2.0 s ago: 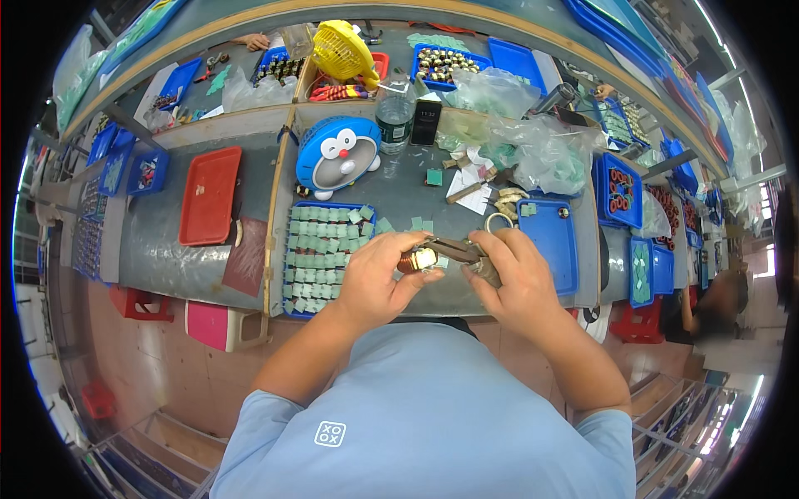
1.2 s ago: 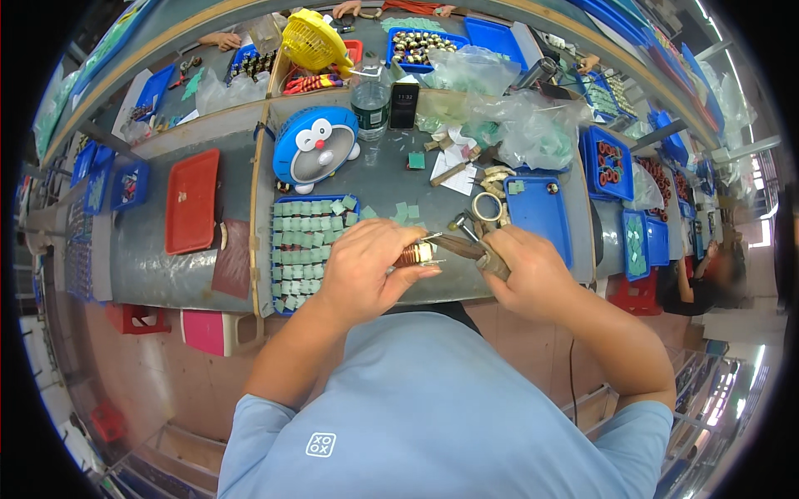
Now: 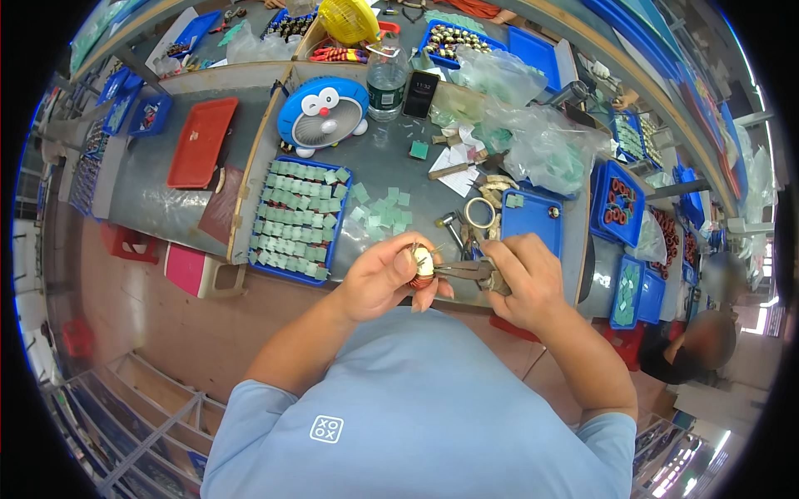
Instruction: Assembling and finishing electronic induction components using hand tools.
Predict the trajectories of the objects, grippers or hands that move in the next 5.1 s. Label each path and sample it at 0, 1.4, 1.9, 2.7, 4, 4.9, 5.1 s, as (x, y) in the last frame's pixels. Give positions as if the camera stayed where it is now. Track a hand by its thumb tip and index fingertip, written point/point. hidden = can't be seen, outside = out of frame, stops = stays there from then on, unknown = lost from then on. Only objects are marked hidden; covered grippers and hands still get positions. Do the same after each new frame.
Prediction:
copper-wound toroidal inductor: (422, 266) (419, 265) (385, 267) (345, 278) (377, 292) (414, 249) (431, 267)
pliers with wrapped handles: (479, 271) (475, 261) (439, 263) (421, 275) (448, 276) (471, 273) (478, 276)
left hand: (399, 255)/(435, 263) (431, 287)/(427, 245) (399, 293)/(389, 245) (323, 262)/(369, 279) (364, 292)/(395, 291) (422, 277)/(418, 218) (443, 299)/(431, 241)
right hand: (492, 282)/(487, 247) (473, 273)/(482, 238) (439, 282)/(438, 248) (415, 286)/(407, 239) (442, 286)/(436, 241) (457, 295)/(472, 260) (468, 294)/(484, 259)

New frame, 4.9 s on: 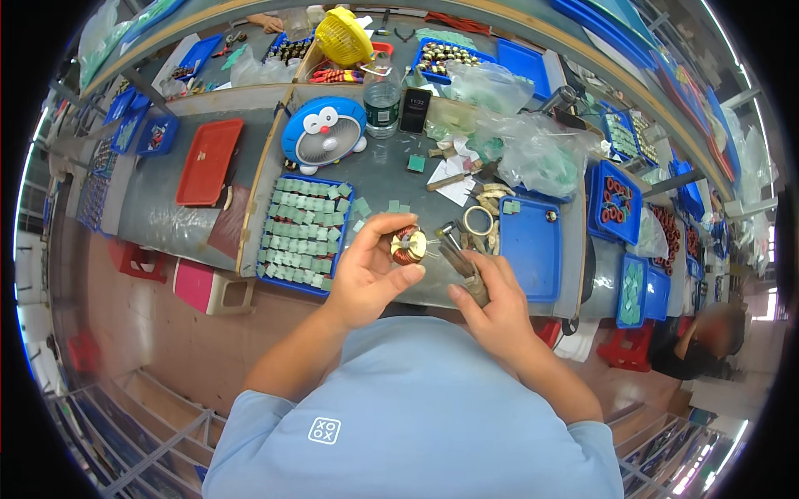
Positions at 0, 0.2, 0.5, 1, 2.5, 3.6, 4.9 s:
copper-wound toroidal inductor: (408, 246) (425, 262) (444, 271) (447, 279) (351, 237) (391, 261) (427, 271)
pliers with wrapped handles: (466, 269) (474, 272) (496, 276) (494, 266) (400, 242) (450, 252) (478, 261)
left hand: (417, 271)/(411, 217) (438, 292)/(423, 237) (442, 293)/(452, 252) (435, 280)/(456, 270) (368, 249)/(353, 213) (370, 256)/(408, 259) (435, 290)/(435, 252)
right hand: (453, 291)/(465, 257) (463, 289)/(477, 255) (492, 288)/(501, 261) (505, 272)/(506, 250) (412, 263)/(417, 234) (451, 268)/(452, 228) (482, 276)/(483, 240)

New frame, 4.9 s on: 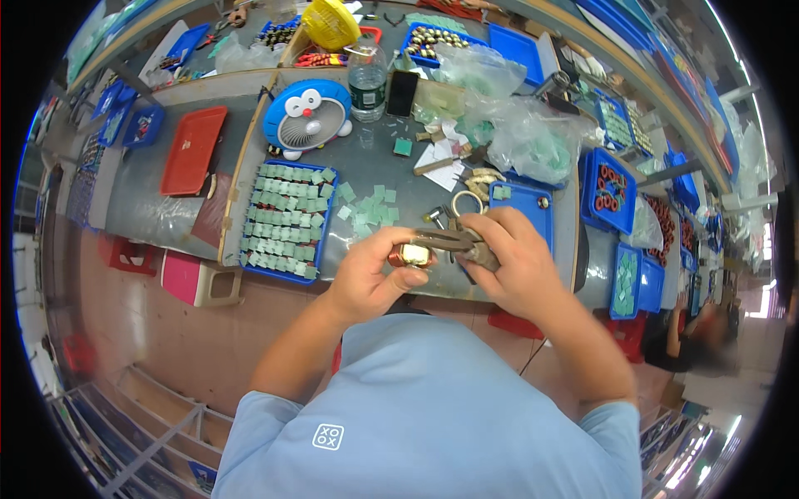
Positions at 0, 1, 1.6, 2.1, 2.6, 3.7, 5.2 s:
copper-wound toroidal inductor: (411, 256) (348, 243) (304, 232) (309, 235) (379, 253) (439, 296) (440, 275)
pliers with wrapped handles: (467, 245) (437, 273) (435, 243) (435, 243) (435, 243) (435, 243) hidden
small green square base plate: (404, 231) (404, 231) (402, 221) (376, 217) (381, 208) (523, 326) (477, 335)
left hand: (419, 276)/(421, 235) (353, 247)/(361, 226) (284, 222)/(315, 212) (322, 254)/(314, 215) (383, 262)/(386, 227) (449, 315)/(451, 280) (453, 297)/(451, 262)
right hand: (472, 261)/(473, 223) (427, 286)/(442, 275) (397, 248)/(403, 232) (392, 236)/(394, 231) (409, 251)/(397, 236) (477, 300)/(468, 263) (475, 298)/(470, 254)

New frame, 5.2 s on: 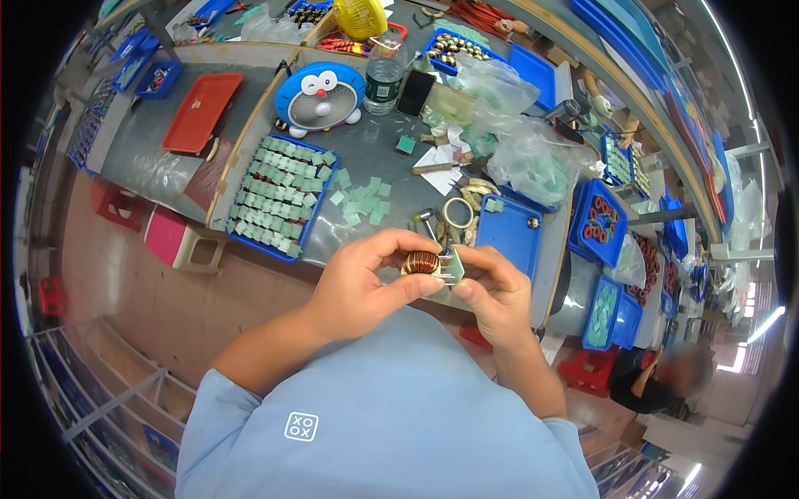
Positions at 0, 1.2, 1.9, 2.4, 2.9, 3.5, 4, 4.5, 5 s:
copper-wound toroidal inductor: (421, 264) (411, 260) (422, 269) (426, 261) (432, 274) (410, 232) (367, 208) (336, 211) (317, 209)
small green square base plate: (456, 266) (445, 262) (456, 265) (459, 264) (461, 264) (441, 245) (392, 219) (368, 200) (350, 202)
left hand: (430, 288)/(433, 253) (412, 299)/(443, 270) (426, 304)/(443, 261) (428, 304)/(451, 267) (433, 303)/(447, 258) (412, 251)/(422, 215) (375, 212)/(385, 208) (345, 232)/(348, 187) (321, 235)/(329, 194)
right hand: (452, 294)/(453, 249) (443, 283)/(440, 245) (447, 293)/(452, 249) (455, 290)/(452, 247) (451, 291)/(460, 244) (426, 272)/(442, 223) (389, 245)/(401, 190) (362, 222)/(363, 185) (340, 225)/(348, 186)

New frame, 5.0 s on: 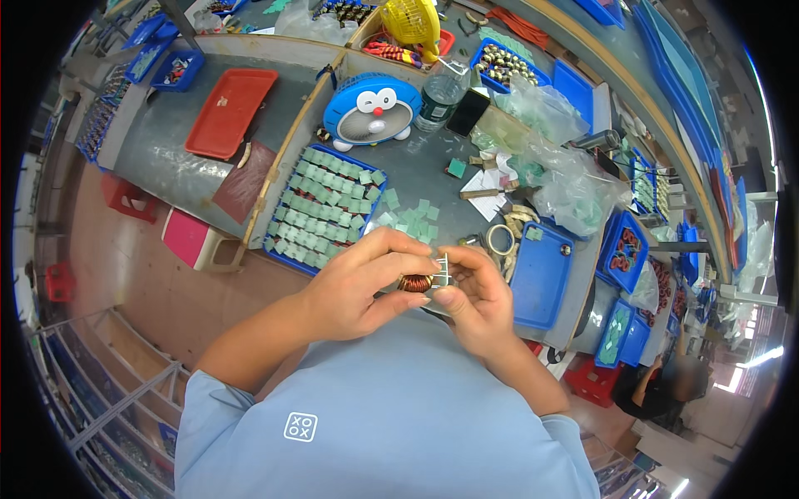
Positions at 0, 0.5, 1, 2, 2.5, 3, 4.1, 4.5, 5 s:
copper-wound toroidal inductor: (416, 281) (423, 283) (420, 297) (415, 314) (413, 297) (419, 280) (473, 286) (495, 318) (511, 336)
small green square base plate: (444, 271) (454, 276) (453, 291) (446, 306) (443, 306) (439, 296) (490, 299) (518, 313) (530, 330)
left hand: (419, 306)/(432, 269) (423, 306)/(442, 268) (418, 317)/(442, 281) (412, 340)/(434, 317) (410, 335)/(434, 316) (412, 273)/(429, 283) (475, 291)/(478, 300) (494, 340)/(511, 299) (510, 360)/(527, 322)
right hand: (436, 295)/(441, 251) (436, 303)/(448, 252) (429, 318)/(450, 265) (436, 330)/(443, 283) (429, 330)/(437, 281) (418, 315)/(445, 269) (476, 326)/(505, 278) (505, 336)/(513, 291) (510, 347)/(533, 310)

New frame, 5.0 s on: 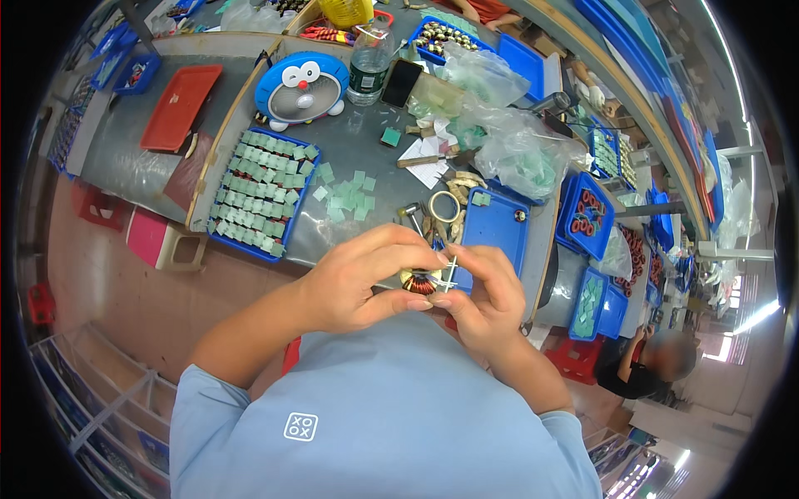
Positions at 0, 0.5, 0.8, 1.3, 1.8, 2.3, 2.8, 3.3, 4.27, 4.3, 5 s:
copper-wound toroidal inductor: (419, 278) (416, 276) (411, 268) (402, 273) (401, 264) (348, 250) (337, 232) (298, 184) (314, 179) (313, 180) (328, 186)
pliers with wrapped handles: hidden hidden hidden hidden hidden (411, 249) (400, 239) (402, 237) (358, 216) (359, 217) (372, 222)
small green square base plate: (449, 274) (445, 283) (433, 286) (421, 294) (424, 278) (365, 251) (354, 225) (317, 182) (333, 172) (332, 173) (342, 175)
left hand: (424, 309)/(436, 259) (416, 299)/(426, 247) (412, 262)/(418, 278) (410, 271)/(406, 278) (405, 283)/(411, 265) (357, 264)/(355, 248) (342, 241)/(340, 216) (301, 189)/(304, 179) (318, 180)/(330, 180) (318, 179)/(330, 181) (332, 194)/(337, 186)
right hand: (428, 297)/(449, 249) (426, 307)/(444, 255) (417, 308)/(435, 259) (404, 309)/(423, 266) (406, 291)/(424, 251) (417, 277)/(425, 260) (389, 259)/(406, 241) (406, 236)/(387, 223) (342, 240)/(356, 211) (343, 240)/(356, 215) (351, 246)/(364, 223)

